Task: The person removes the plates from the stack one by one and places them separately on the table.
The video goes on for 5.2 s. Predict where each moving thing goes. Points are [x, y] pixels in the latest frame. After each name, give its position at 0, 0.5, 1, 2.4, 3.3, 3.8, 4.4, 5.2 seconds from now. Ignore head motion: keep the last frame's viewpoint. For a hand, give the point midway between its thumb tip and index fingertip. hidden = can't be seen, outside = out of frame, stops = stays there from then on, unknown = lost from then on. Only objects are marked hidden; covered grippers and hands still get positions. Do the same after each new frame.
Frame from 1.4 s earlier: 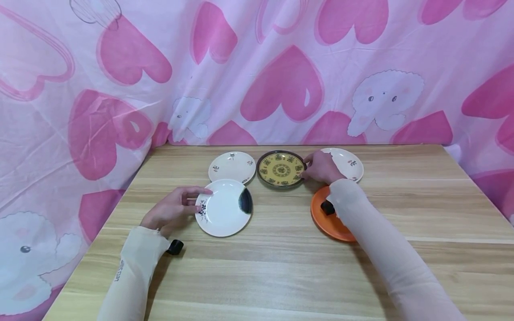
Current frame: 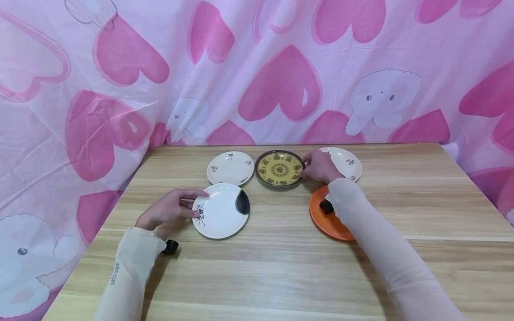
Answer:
left hand: [203, 208] [203, 210] [203, 210] [237, 173] [256, 168] [257, 169] [259, 170] [265, 168]

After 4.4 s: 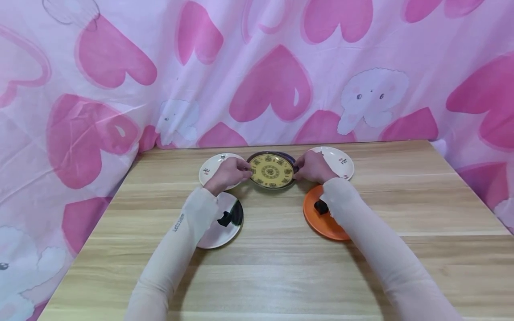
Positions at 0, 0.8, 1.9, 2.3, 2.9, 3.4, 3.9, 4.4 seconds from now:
yellow patterned plate with dark rim: [271, 170] [271, 168] [267, 175] [269, 185] [272, 204] [271, 211] [273, 215] [274, 217]
left hand: [252, 171] [258, 170] [251, 175] [252, 182] [259, 195] [260, 199] [264, 203] [263, 206]

